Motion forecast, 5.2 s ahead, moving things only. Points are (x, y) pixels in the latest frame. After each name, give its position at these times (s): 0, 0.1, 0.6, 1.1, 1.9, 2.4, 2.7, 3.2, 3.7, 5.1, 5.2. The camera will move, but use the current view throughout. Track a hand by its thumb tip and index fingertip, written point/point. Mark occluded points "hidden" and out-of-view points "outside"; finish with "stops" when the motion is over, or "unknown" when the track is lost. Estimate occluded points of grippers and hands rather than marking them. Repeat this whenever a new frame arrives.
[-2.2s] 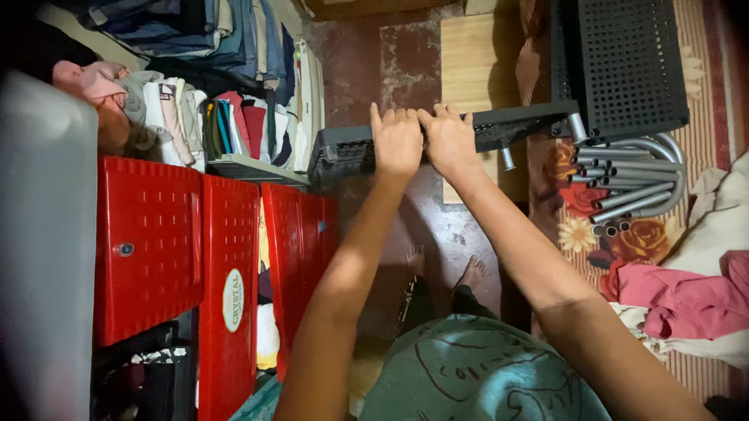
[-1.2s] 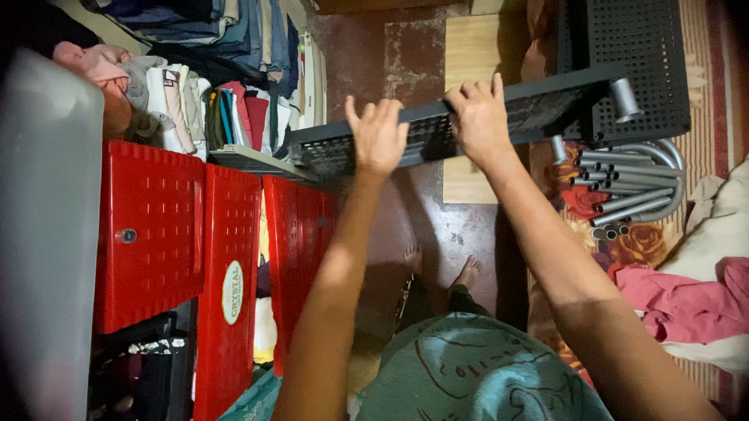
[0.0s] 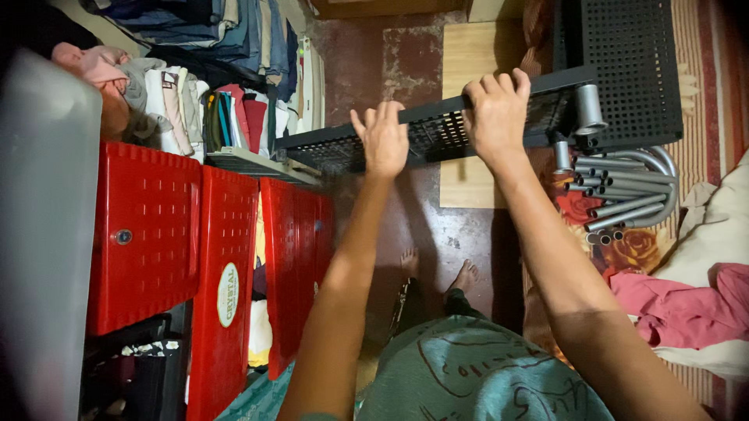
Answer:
black perforated plastic shelf panel: (442, 131) (442, 131) (443, 130) (454, 130) (488, 115) (501, 115) (497, 112) (503, 94) (515, 91) (501, 99) (505, 97)
short silver tube leg: (589, 108) (577, 108) (554, 102) (514, 102) (468, 104) (450, 115) (444, 118) (447, 116) hidden (442, 111) (441, 112)
left hand: (403, 125)/(400, 108) (423, 119)/(419, 107) (416, 122)/(417, 103) (433, 112)/(435, 98) (429, 107)/(433, 91) (440, 68)/(451, 67) (456, 85)/(445, 87) (448, 72)/(440, 78) (444, 80)/(445, 88) (442, 83)/(435, 86) (438, 75)/(433, 84)
right hand: (468, 110)/(468, 96) (458, 109)/(459, 99) (477, 102)/(481, 90) (446, 106)/(447, 90) (500, 76)/(490, 57) (489, 80)/(475, 68) (483, 87)/(470, 68) (442, 95)/(434, 123) (433, 95)/(454, 109) (425, 107)/(449, 124) (417, 109)/(445, 123)

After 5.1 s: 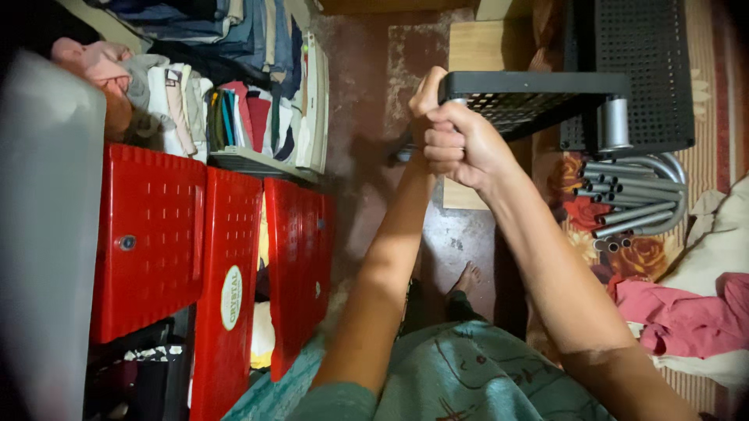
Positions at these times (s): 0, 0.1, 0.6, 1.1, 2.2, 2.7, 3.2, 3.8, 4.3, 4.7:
black perforated plastic shelf panel: (515, 105) (519, 103) (512, 102) (493, 103) (500, 98) (500, 96) (506, 97) (504, 97) (516, 97) (521, 98)
short silver tube leg: (454, 117) (453, 117) (450, 117) (421, 121) hidden (441, 123) hidden hidden hidden (448, 114)
left hand: (454, 88)/(447, 91) (450, 79)/(445, 88) (436, 99)/(439, 86) (431, 78)/(419, 77) (438, 86)/(432, 90) (421, 95)/(432, 83) (448, 71)/(442, 77) (455, 86)/(442, 84) (452, 83)/(448, 76) (444, 75)/(448, 76)
right hand: (437, 112)/(461, 130) (428, 114)/(457, 129) (430, 92)/(427, 119) (543, 49)/(508, 72) (426, 96)/(442, 112) (429, 92)/(418, 115) (437, 93)/(459, 118) (440, 100)/(464, 119) (442, 93)/(467, 117) (426, 104)/(439, 114)

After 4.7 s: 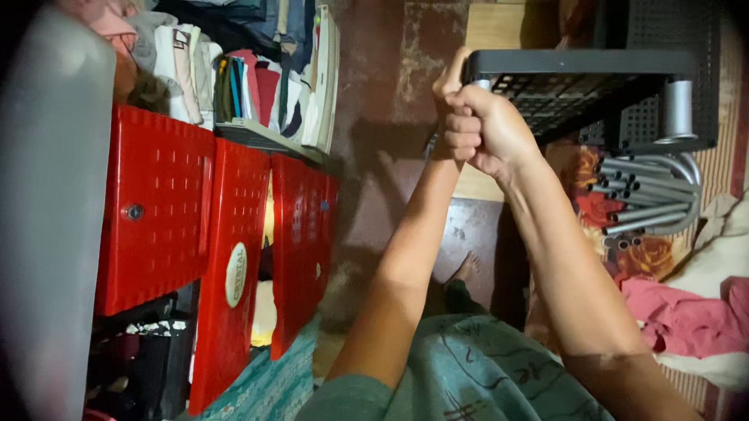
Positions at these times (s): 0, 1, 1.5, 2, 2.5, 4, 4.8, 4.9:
black perforated plastic shelf panel: (556, 91) (576, 83) (542, 91) (540, 106) (541, 101) (532, 101) (525, 102) (527, 96)
short silver tube leg: (479, 103) (497, 93) (478, 91) (482, 78) (473, 90) (464, 102) (458, 87) (456, 91)
left hand: (473, 61)/(477, 63) (513, 67)/(504, 54) (482, 53)/(473, 31) (457, 69)/(455, 35) (500, 73)/(490, 96) (483, 90)/(458, 107) (489, 76)/(467, 96) (486, 79)/(465, 96)
right hand: (456, 91)/(469, 102) (472, 85)/(486, 97) (545, 74)/(597, 21) (533, 71)/(570, 52) (523, 77)/(555, 63) (510, 80)/(545, 64) (510, 78)/(543, 60) (514, 79)/(542, 58)

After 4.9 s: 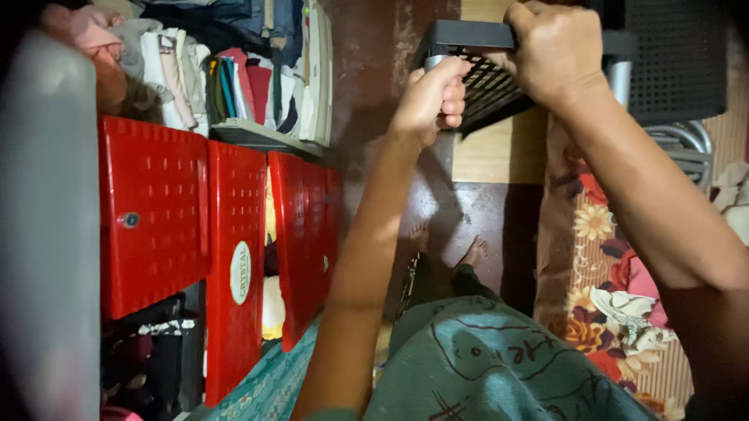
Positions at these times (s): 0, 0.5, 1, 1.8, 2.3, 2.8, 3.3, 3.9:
black perforated plastic shelf panel: (509, 76) (516, 82) (520, 77) (517, 77) (522, 79) (517, 80) (524, 87) (527, 93)
short silver tube leg: (435, 77) (444, 84) (447, 85) (450, 91) (455, 104) (488, 101) (492, 55) (478, 3)
left hand: (465, 62)/(445, 81) (470, 75)/(452, 89) (475, 75)/(455, 91) (481, 74)/(464, 92) (436, 59)/(484, 73) (497, 56)/(507, 81) (507, 57)/(484, 26) (482, 16)/outside
right hand: (495, 60)/(521, 36) (499, 62)/(531, 40) (504, 55)/(532, 34) (510, 61)/(533, 35) (514, 57)/(543, 37) (509, 56)/(532, 34) (514, 59)/(537, 35) (511, 65)/outside

